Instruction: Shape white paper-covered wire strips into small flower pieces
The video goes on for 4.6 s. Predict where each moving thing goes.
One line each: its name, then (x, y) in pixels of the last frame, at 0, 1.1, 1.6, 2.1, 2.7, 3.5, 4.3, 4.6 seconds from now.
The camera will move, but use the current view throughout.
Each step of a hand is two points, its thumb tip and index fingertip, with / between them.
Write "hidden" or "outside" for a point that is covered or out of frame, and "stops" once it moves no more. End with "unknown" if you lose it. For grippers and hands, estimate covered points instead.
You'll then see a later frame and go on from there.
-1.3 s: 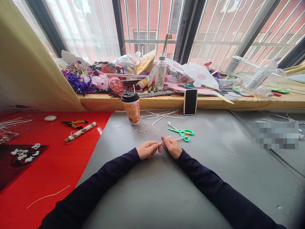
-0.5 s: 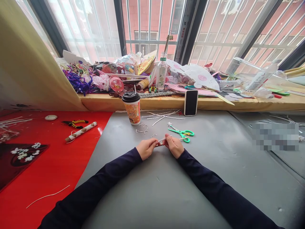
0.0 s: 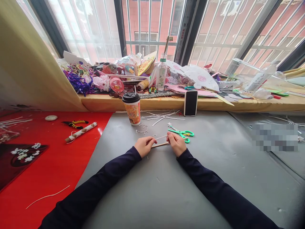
white paper-covered wire strips: (161, 137) (163, 133) (161, 133) (160, 132) (155, 137) (152, 137) (152, 133) (151, 133)
left hand: (155, 140)/(157, 144) (152, 137)/(152, 141) (148, 133)/(147, 138) unknown
right hand: (169, 133)/(168, 142) (179, 128)/(176, 136) (175, 128)/(175, 138) (177, 128)/(173, 137) (168, 133)/(162, 140) (161, 139)/(168, 147) stops

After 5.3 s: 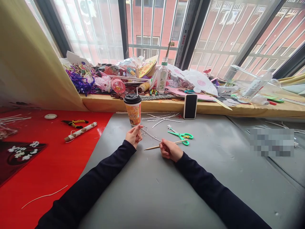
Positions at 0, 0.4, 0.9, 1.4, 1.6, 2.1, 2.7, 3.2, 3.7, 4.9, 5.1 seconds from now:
white paper-covered wire strips: (151, 135) (149, 137) (148, 139) (150, 135) (150, 135) (152, 135) (151, 134) (151, 135) (149, 137) (147, 141) (146, 144)
left hand: (140, 125)/(143, 127) (140, 126)/(141, 128) (142, 127)/(141, 132) (141, 126)/(145, 128) (152, 135)/(157, 136) (152, 135)/(155, 136) (151, 136)/(154, 136) (148, 131)/(150, 132) (142, 127)/(146, 126) (142, 128)/(143, 130) (144, 129)/(144, 131)
right hand: (162, 138)/(162, 147) (158, 145)/(159, 151) (156, 150)/(164, 155) (159, 147)/(166, 153) (160, 146)/(166, 153) (159, 146)/(164, 155) (158, 148)/(160, 156) (157, 149)/(160, 158) (156, 149)/(159, 157) (153, 155)/(160, 161) (151, 159)/(160, 163)

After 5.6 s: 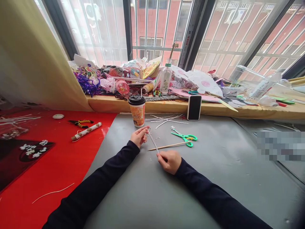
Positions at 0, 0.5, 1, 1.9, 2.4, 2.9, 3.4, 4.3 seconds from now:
white paper-covered wire strips: (153, 141) (152, 143) (152, 146) (161, 145) (165, 140) stops
left hand: (148, 129)/(149, 127) (149, 129)/(152, 134) (148, 128)/(147, 136) (161, 142)/(162, 146) (163, 147)/(165, 151) (163, 148)/(164, 151) (163, 147)/(163, 151) (164, 148)/(161, 151)
right hand: (158, 155)/(164, 162) (158, 155)/(163, 160) (157, 156)/(162, 160) (162, 147)/(163, 151) (165, 143)/(162, 143) (164, 145)/(164, 145) stops

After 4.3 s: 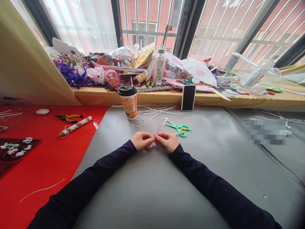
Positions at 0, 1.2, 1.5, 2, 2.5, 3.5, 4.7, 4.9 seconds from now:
left hand: (156, 139)/(154, 143) (154, 138)/(155, 140) (155, 138)/(156, 140) (155, 137)/(156, 140) (154, 135)/(156, 138) (153, 133)/(155, 135) (155, 139)/(157, 136) (156, 139)/(158, 137)

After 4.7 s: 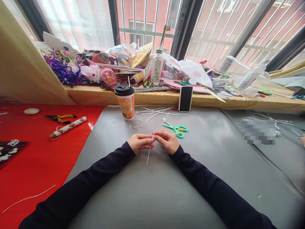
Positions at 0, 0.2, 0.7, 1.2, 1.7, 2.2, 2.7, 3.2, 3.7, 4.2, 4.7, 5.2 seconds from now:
white paper-covered wire strips: (153, 138) (154, 139) (155, 139) (154, 142) (169, 127) (153, 137) (152, 138) (152, 137) (153, 135) (158, 136) stops
left hand: (153, 141)/(155, 137) (154, 141)/(156, 139) (155, 141)/(157, 141) (156, 144)/(158, 143) (151, 138)/(157, 135) (151, 135)/(153, 134) (151, 136)/(152, 137) (151, 137)/(153, 138) (153, 138)/(154, 138) (157, 145)/(158, 147) (157, 140)/(157, 149) (155, 141)/(152, 147)
right hand: (156, 137)/(153, 133) (157, 137)/(154, 137) (157, 136)/(155, 139) (157, 136)/(156, 140) (169, 130)/(167, 127) (157, 140)/(152, 136) (155, 142)/(153, 140) (155, 141)/(153, 140) (154, 140)/(155, 138) (158, 141)/(154, 141) (160, 139)/(157, 141) (158, 140)/(156, 138)

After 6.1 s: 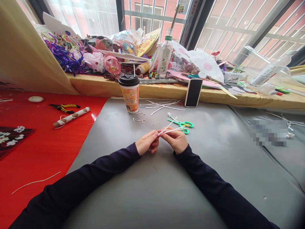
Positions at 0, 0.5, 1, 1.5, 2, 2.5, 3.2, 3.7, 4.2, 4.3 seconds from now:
left hand: (160, 133)/(157, 139) (159, 139)/(157, 141) (157, 136)/(155, 140) (155, 134)/(152, 136) (156, 135)/(152, 138) (160, 132)/(158, 140) (156, 133)/(155, 138) (160, 133)/(157, 140) (159, 136)/(158, 142) (158, 136)/(157, 141)

